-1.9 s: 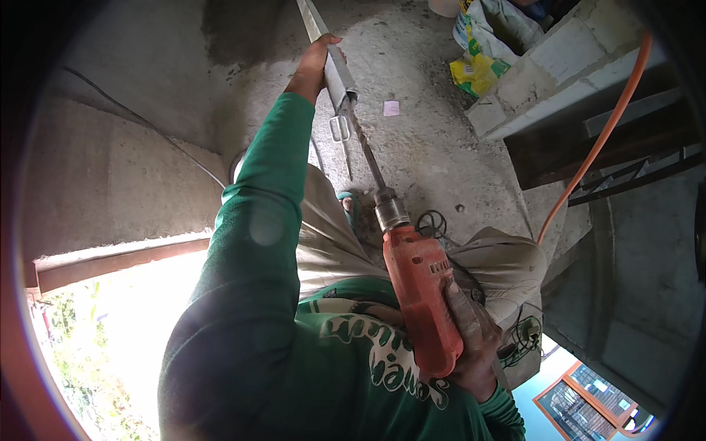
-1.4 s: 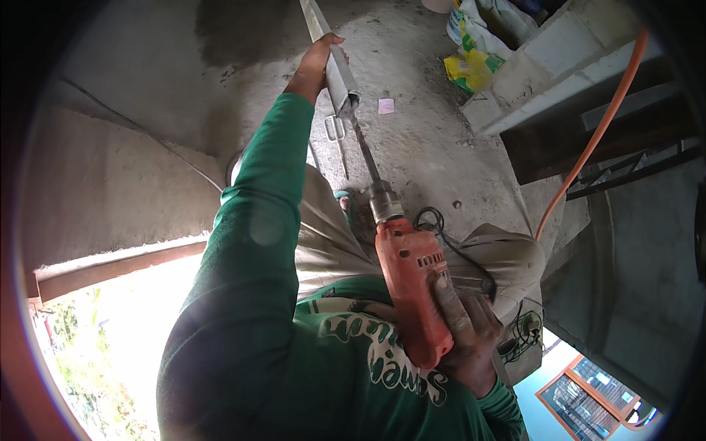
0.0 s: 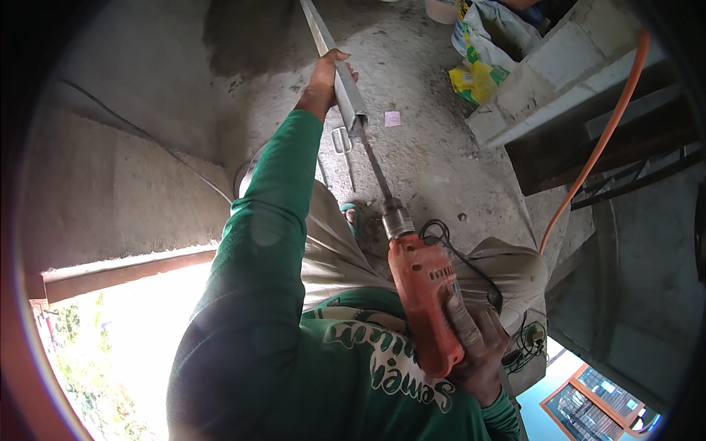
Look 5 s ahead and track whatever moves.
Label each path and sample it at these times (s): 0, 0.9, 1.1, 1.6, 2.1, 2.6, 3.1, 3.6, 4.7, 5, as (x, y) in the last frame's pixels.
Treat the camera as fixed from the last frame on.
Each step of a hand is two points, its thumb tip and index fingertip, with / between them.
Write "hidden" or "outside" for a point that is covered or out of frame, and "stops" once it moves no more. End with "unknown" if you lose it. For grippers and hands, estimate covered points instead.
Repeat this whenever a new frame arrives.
red electric drill with long bit: (422, 284) (427, 295) (427, 298) (430, 304) (429, 307) (432, 308) (437, 307) (469, 294) (467, 308) (474, 301)
long hollow aluminium bar: (341, 75) (338, 74) (340, 71) (345, 72) (335, 75) (340, 76) (343, 77) (354, 69) (347, 62) (350, 61)
left hand: (346, 53)/(345, 60) (341, 42)/(341, 51) (345, 41)/(342, 51) (346, 40)/(343, 50) (331, 38)/(327, 46) (339, 40)/(337, 50) (342, 43)/(340, 53) (345, 37)/(346, 45) (341, 33)/(346, 36) (347, 31)/(347, 36)
right hand: (430, 339)/(455, 292) (439, 342)/(457, 305) (441, 341)/(452, 312) (441, 340)/(453, 316) (442, 341)/(457, 316) (443, 342)/(460, 314) (445, 339)/(462, 311) (462, 352)/(502, 313) (454, 363)/(479, 333) (457, 375)/(464, 345)

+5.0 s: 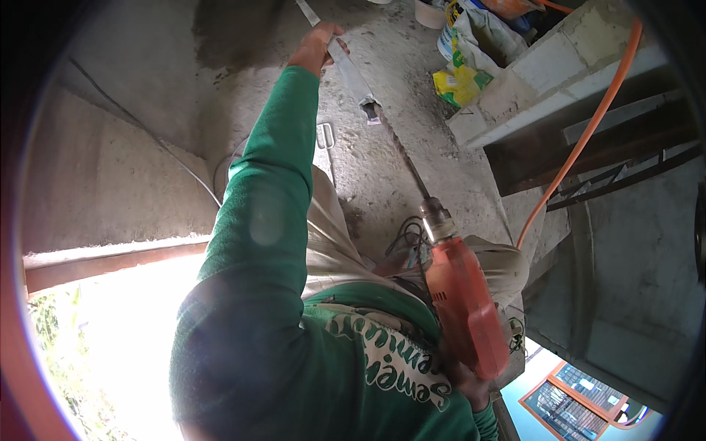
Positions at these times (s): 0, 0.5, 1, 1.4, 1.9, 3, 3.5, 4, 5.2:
red electric drill with long bit: (460, 290) (502, 277) (508, 253) (515, 290) (536, 319) (529, 320) (525, 316) (472, 337) (503, 298)
long hollow aluminium bar: (341, 57) (323, 39) (321, 35) (299, 32) (309, 32) (311, 34) (312, 36) (317, 33) (319, 49)
left hand: (341, 28)/(340, 33) (315, 11)/(318, 17) (311, 9)/(314, 14) (293, 7)/(297, 12) (304, 8)/(301, 14) (307, 8)/(303, 13) (307, 9)/(304, 15) (311, 10)/(312, 18) (317, 24)/(314, 34)
right hand: (447, 363)/(452, 333) (490, 341)/(490, 316) (506, 315)/(503, 293) (506, 355)/(512, 328) (520, 371)/(534, 345) (509, 378)/(534, 357) (496, 377)/(521, 364) (486, 377)/(496, 376) (537, 344)/(537, 322)

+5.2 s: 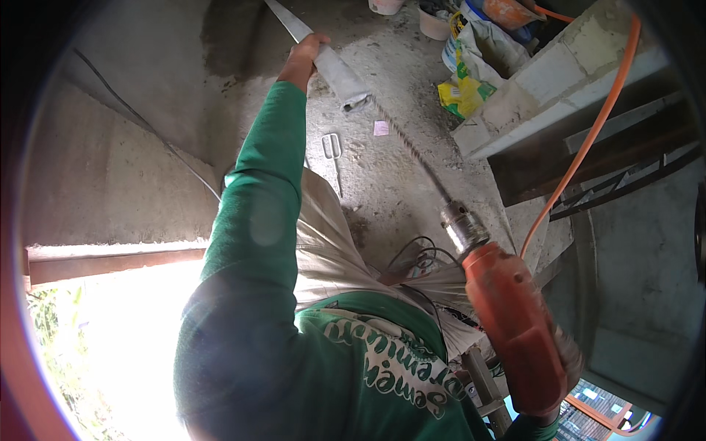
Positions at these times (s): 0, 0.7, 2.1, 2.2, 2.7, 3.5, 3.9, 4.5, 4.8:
red electric drill with long bit: (505, 303) (495, 312) (522, 256) (512, 255) (501, 249) (502, 272) (511, 298) stops
long hollow aluminium bar: (327, 60) (331, 57) (284, 64) stops
left hand: (325, 35)/(322, 45) (327, 30)/(330, 36) (275, 37)/(280, 40) stops
right hand: (539, 348)/(539, 327) (516, 358)/(538, 319) (503, 316)/(520, 287) (494, 313)/(511, 284) (484, 311)/(494, 287) (494, 335)/(502, 300) (503, 356)/(509, 324) (506, 364)/(515, 329) (504, 360)/(516, 325)

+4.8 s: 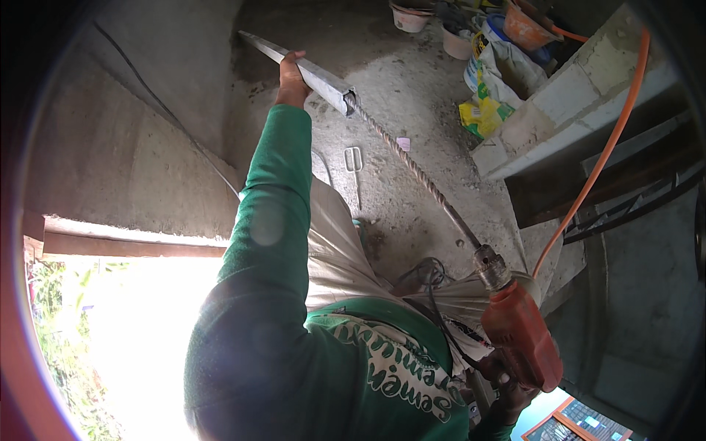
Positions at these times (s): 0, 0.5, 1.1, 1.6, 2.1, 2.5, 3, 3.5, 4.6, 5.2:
red electric drill with long bit: (515, 319) (516, 306) (467, 323) (461, 316) (503, 300) (515, 297) (515, 287) (509, 293) (495, 283) (485, 285)
long hollow aluminium bar: (309, 73) (315, 76) (314, 92) (318, 97) (346, 93) (341, 84) (324, 83) (325, 83) (335, 88) (327, 81)
left hand: (302, 49)/(306, 52) (303, 54)/(305, 60) (309, 67)/(307, 72) (313, 72)/(314, 76) (347, 71)/(345, 75) (332, 56)/(334, 61) (319, 57)/(318, 63) (318, 57)/(320, 61) (331, 60)/(331, 68) (322, 54)/(323, 59)
right hand: (507, 375)/(522, 342) (501, 361)/(531, 332) (487, 372)/(504, 336) (473, 369)/(495, 328) (500, 354)/(516, 320) (505, 356)/(508, 344) (505, 351)/(508, 338) (502, 354)/(504, 342) (493, 349)/(500, 328) (479, 350)/(490, 321)

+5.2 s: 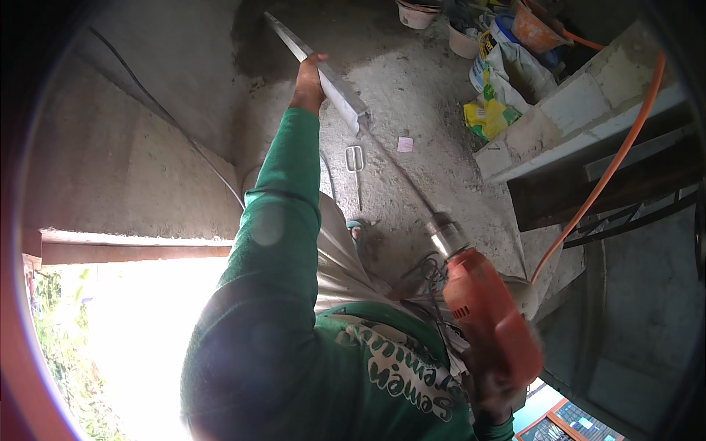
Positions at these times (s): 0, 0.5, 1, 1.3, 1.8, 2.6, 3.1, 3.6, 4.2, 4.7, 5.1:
red electric drill with long bit: (483, 299) (458, 305) (472, 276) (475, 264) (469, 276) (477, 272) (495, 280) (479, 255) (466, 289) (448, 279) (448, 273)
left hand: (324, 52)/(326, 57) (330, 51)/(336, 56) (335, 51)/(340, 55) (326, 51)/(332, 55) (322, 52)/(326, 57) (326, 52)/(328, 57) (324, 47)/(325, 56) (318, 52)/(318, 57) (318, 49)/(323, 53) (325, 52)/(331, 56) (323, 53)/(330, 56)
right hand: (473, 362)/(486, 335) (468, 351)/(498, 323) (471, 326)/(508, 287) (470, 324)/(503, 278) (470, 339)/(486, 304) (474, 341)/(492, 301) (486, 347)/(488, 327) (475, 328)/(481, 287) (466, 338)/(517, 289) (452, 328)/(498, 278) (453, 323)/(509, 265)

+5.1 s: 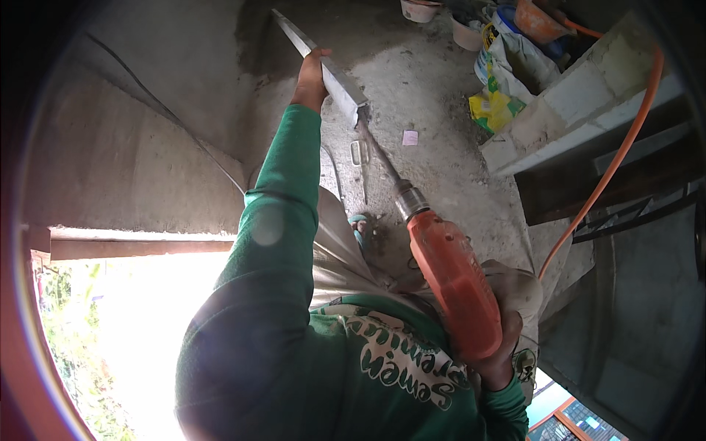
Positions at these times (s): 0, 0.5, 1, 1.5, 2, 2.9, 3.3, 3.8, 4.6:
red electric drill with long bit: (447, 266) (454, 276) (442, 273) (462, 268) (461, 271) (471, 255) (479, 238) (465, 239) (494, 272)
right hand: (452, 316)/(509, 258) (465, 331)/(510, 286) (455, 314)/(497, 272) (472, 317)/(515, 270) (468, 312)/(508, 273) (473, 312)/(510, 265) (485, 299)/(501, 256) (459, 304)/(477, 257) (487, 328)/(500, 307)

